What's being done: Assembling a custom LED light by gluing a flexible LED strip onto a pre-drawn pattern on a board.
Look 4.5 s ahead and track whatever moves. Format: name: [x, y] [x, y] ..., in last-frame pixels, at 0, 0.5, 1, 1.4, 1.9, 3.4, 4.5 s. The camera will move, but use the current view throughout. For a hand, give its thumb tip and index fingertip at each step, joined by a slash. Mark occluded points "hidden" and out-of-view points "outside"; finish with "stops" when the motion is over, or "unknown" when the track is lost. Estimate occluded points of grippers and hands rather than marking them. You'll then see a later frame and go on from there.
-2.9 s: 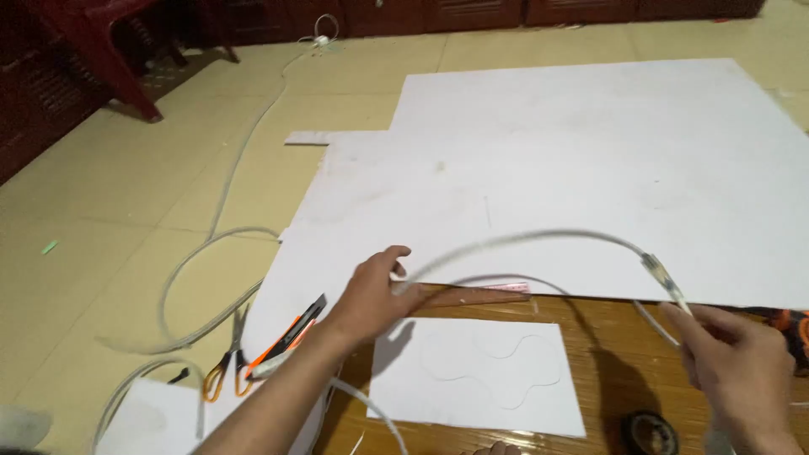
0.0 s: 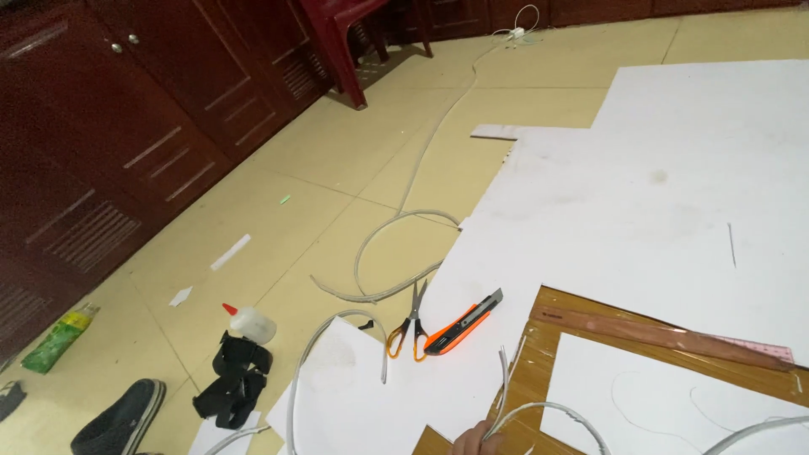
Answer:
flexible LED strip with plug: [550, 406] [630, 411] outside stops
small white board with drawn pattern: [676, 407] [676, 407] [676, 407] [676, 407] [676, 407] [676, 407] [674, 333]
red glue bottle cap: hidden hidden outside [713, 434] [737, 426] [541, 333] [541, 333]

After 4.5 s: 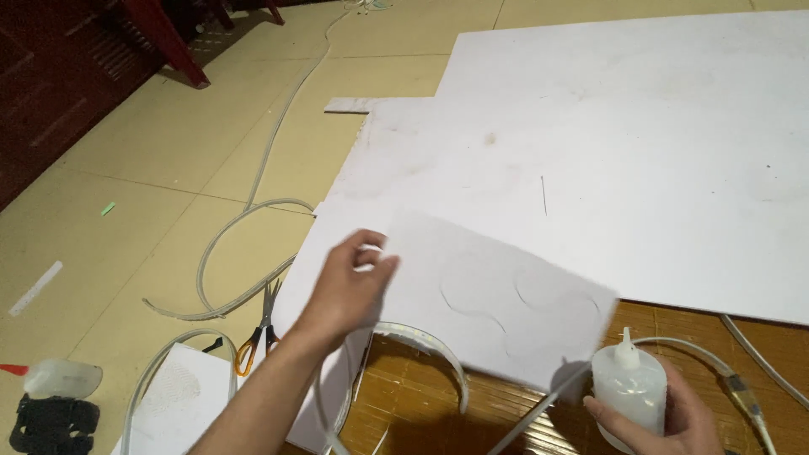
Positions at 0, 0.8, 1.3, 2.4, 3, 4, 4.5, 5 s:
small white board with drawn pattern: [487, 301] [559, 412] [571, 432] stops
translucent glue bottle: [628, 396] [621, 436] [604, 440] [590, 438] [588, 435] [583, 434] [578, 433] [586, 431]
left hand: [391, 264]/[386, 246] [443, 396]/[441, 372] [447, 415]/[445, 390] [451, 419]/[451, 393] [448, 419]/[447, 388] [447, 421]/[448, 394] [447, 419]/[446, 391] [443, 423]/[440, 396]
right hand: [593, 421]/[620, 356] outside/[601, 396] outside/[586, 400] outside/[582, 402] outside/[581, 399] outside/[577, 401] outside/[579, 400] outside/[576, 397]

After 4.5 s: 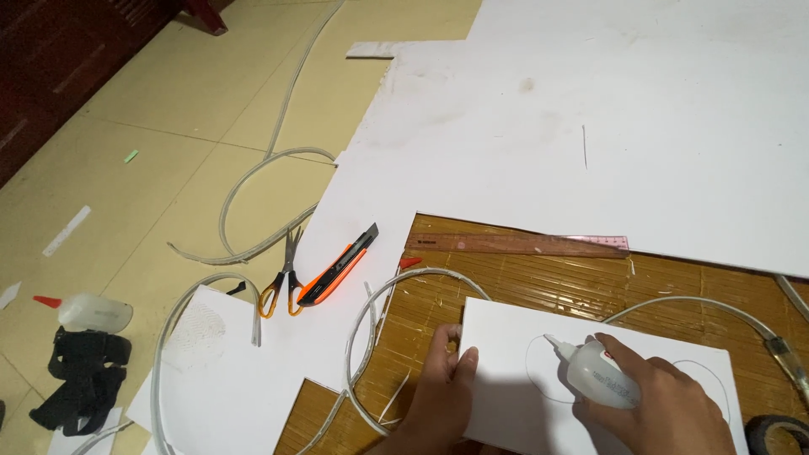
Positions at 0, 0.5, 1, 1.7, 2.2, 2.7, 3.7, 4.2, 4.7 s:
small white board with drawn pattern: [598, 382] [593, 381] [600, 382] [597, 383] [598, 384] [592, 373] [588, 362] stops
translucent glue bottle: [600, 375] [610, 373] [594, 390] [582, 389] [579, 389] [594, 387] [586, 390] stops
right hand: [578, 411]/[604, 344] [585, 412]/[601, 341] [581, 435]/[583, 355] [570, 429]/[582, 354] [567, 428]/[578, 354] [579, 428]/[584, 352] [576, 436]/[578, 359] [575, 430]/[573, 353] [575, 431]/[572, 353]

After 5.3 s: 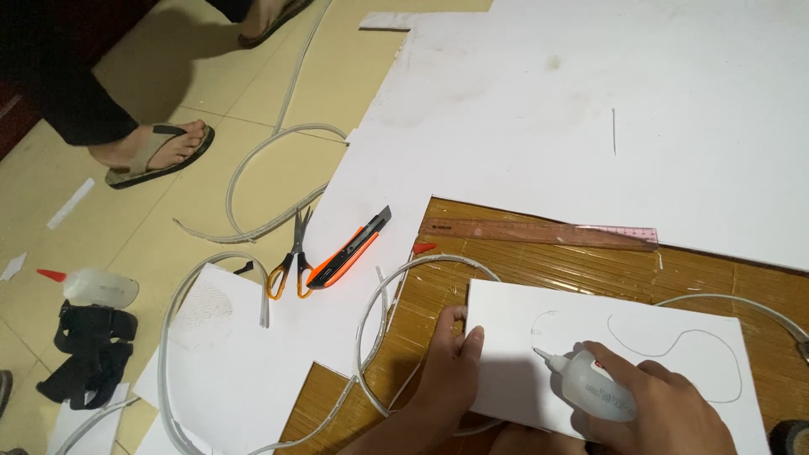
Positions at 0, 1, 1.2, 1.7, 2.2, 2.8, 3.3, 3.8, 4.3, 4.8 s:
translucent glue bottle: [594, 387] [607, 401] [605, 402] [607, 403] [629, 409] [632, 413] [643, 418] [648, 419] [654, 422] [687, 431]
right hand: [582, 429]/[592, 351] [606, 445]/[598, 364] [602, 449]/[592, 366] [605, 447]/[597, 365] [612, 453]/[615, 370] [611, 451]/[620, 370] [621, 452]/[628, 375] [628, 451]/[631, 375] outside/[634, 379] outside/[665, 392]

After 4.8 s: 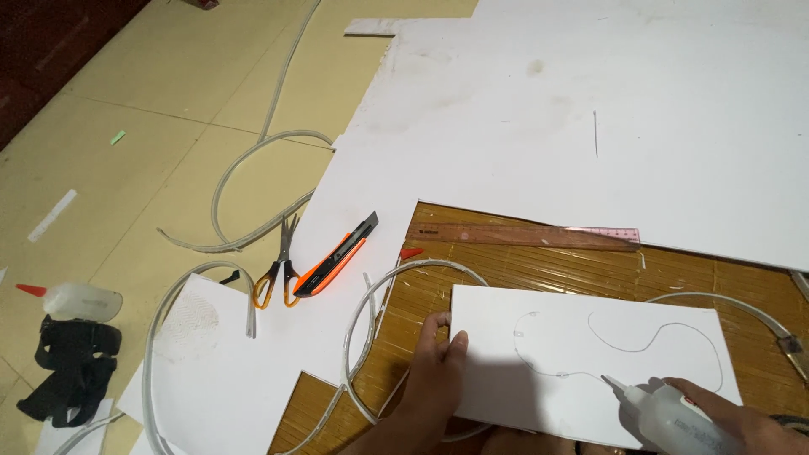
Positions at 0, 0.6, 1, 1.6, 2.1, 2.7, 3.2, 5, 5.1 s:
small white board with drawn pattern: [590, 364] [590, 365] [590, 363] [589, 365] [556, 341] [553, 336] stops
translucent glue bottle: [676, 423] [676, 429] [674, 428] [688, 426] [676, 423] [668, 423] [666, 421] [689, 412] [690, 413]
left hand: [457, 342]/[458, 320] [458, 343]/[460, 322] [458, 340]/[458, 320] [456, 343]/[457, 323] [436, 324]/[437, 307] [431, 318]/[430, 303] stops
right hand: outside/[654, 386] outside/[657, 389] outside/[653, 388] [699, 448]/[668, 395] outside/[658, 384] outside/[647, 383] outside/[646, 382] [554, 402]/[552, 378] [531, 406]/[556, 382]

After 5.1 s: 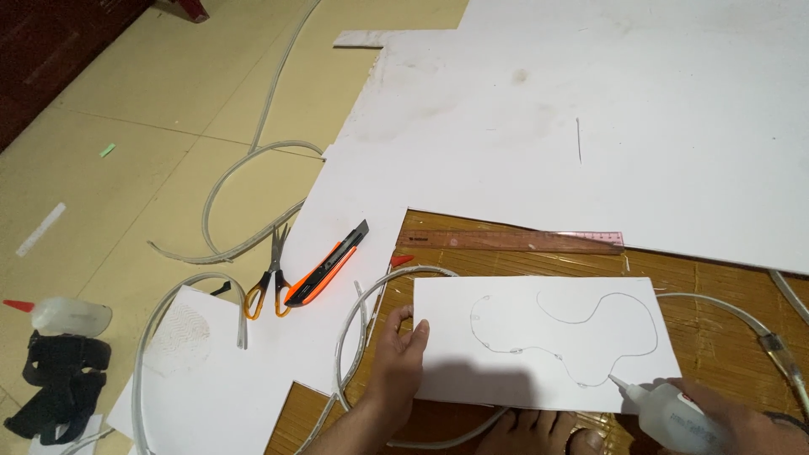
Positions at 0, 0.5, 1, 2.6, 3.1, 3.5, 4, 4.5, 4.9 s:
translucent glue bottle: [676, 420] [673, 423] [680, 417] [692, 402] [695, 403] [704, 396] [715, 388] [717, 384] [715, 361]
right hand: [521, 416]/[545, 391] [589, 417]/[601, 366] [569, 436]/[588, 397] [519, 413]/[543, 387] [522, 411]/[546, 386] unknown

